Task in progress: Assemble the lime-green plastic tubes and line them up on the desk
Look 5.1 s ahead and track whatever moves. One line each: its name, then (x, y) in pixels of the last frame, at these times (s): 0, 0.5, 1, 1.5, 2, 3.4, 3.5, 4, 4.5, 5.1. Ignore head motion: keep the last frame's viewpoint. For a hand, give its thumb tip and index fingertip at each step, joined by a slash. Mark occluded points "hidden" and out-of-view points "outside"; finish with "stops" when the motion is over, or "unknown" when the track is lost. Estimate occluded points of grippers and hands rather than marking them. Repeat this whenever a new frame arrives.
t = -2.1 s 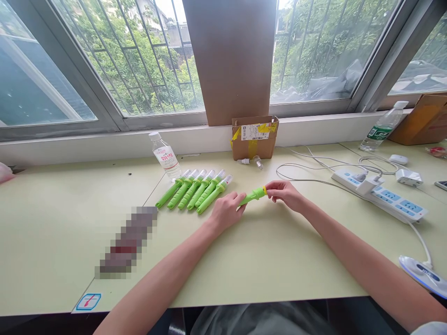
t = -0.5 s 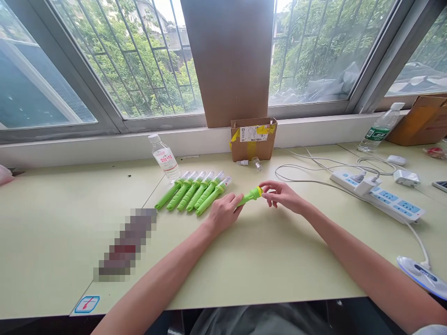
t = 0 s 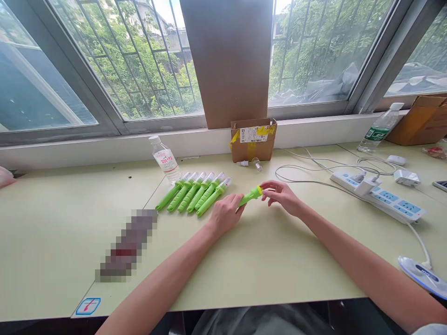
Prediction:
left hand: (243, 203)/(243, 199) (244, 204)/(243, 199) (243, 204)/(243, 199) (244, 204)/(244, 199) (245, 205)/(244, 200) (252, 205)/(252, 207) (251, 205)/(252, 206) (252, 206)/(252, 205) (251, 205)/(250, 202) (250, 205)/(248, 200)

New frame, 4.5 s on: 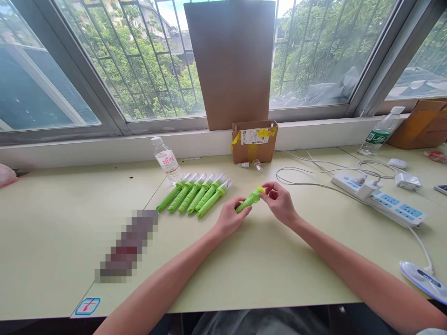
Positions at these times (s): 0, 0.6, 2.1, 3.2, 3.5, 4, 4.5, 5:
right hand: (259, 194)/(262, 190) (265, 187)/(265, 188) (260, 196)/(265, 193) (256, 203)/(265, 197) stops

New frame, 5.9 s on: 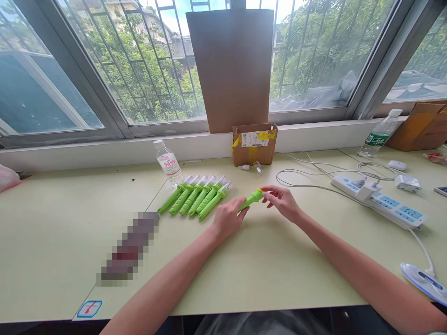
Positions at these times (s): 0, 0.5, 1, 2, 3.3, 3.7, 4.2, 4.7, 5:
lime-green plastic tube with yellow end: (248, 202) (248, 203) (251, 206) (251, 208) (251, 207) (248, 208) (243, 228) stops
left hand: (247, 208)/(245, 202) (246, 209)/(245, 203) (249, 212)/(247, 206) (248, 214)/(248, 207) (249, 214)/(249, 207) (247, 214)/(248, 202) (255, 220)/(253, 200) (253, 222)/(255, 205) (254, 221)/(256, 205)
right hand: (263, 194)/(259, 192) (264, 194)/(261, 194) (266, 198)/(263, 196) (268, 202)/(265, 199) (266, 201)/(264, 200) (264, 196)/(260, 198) (252, 215)/(251, 205) (252, 217)/(258, 209) (252, 217)/(259, 209)

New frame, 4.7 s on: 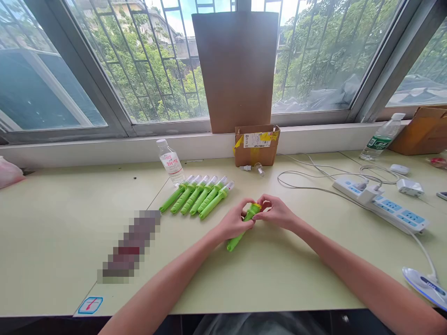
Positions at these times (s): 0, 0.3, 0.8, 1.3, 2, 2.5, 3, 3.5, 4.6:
lime-green plastic tube with yellow end: (243, 228) (243, 228) (243, 227) (243, 226) (244, 210) stops
left hand: (255, 222)/(256, 205) (255, 222)/(257, 205) (255, 218)/(254, 205) (256, 219)/(252, 202) (248, 212)/(251, 197) (246, 214)/(251, 201) (247, 213)/(251, 199) (248, 214)/(252, 198) (244, 215)/(251, 201)
right hand: (253, 217)/(259, 209) (253, 218)/(260, 210) (252, 213)/(259, 212) (254, 214)/(257, 207) (255, 214)/(254, 201) (255, 214)/(256, 205) (254, 214)/(260, 208) (253, 214)/(262, 208) (249, 214)/(256, 209)

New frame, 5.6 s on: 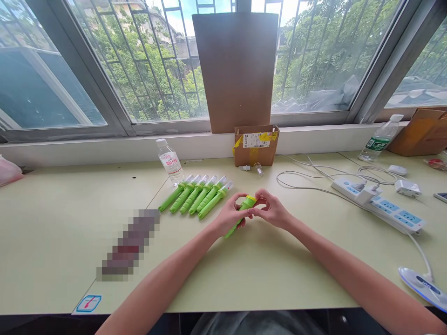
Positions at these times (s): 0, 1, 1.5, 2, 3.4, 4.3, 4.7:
lime-green plastic tube with yellow end: (239, 217) (239, 217) (239, 217) (239, 218) (239, 218) (242, 213) (245, 207)
left hand: (256, 210)/(251, 198) (254, 208)/(249, 196) (253, 212)/(250, 197) (254, 210)/(254, 198) (249, 206)/(257, 200) (255, 213)/(253, 203) (254, 211)/(248, 208)

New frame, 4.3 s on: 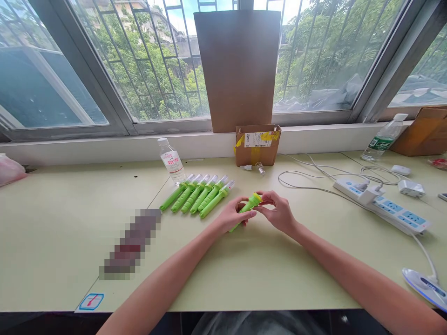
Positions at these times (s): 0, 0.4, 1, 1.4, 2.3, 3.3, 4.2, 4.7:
left hand: (257, 212)/(254, 203) (256, 210)/(250, 208) (253, 206)/(252, 209) (252, 205)/(253, 208) (249, 202)/(252, 212) (252, 206)/(251, 209) (251, 204)/(251, 214) (254, 208)/(246, 210)

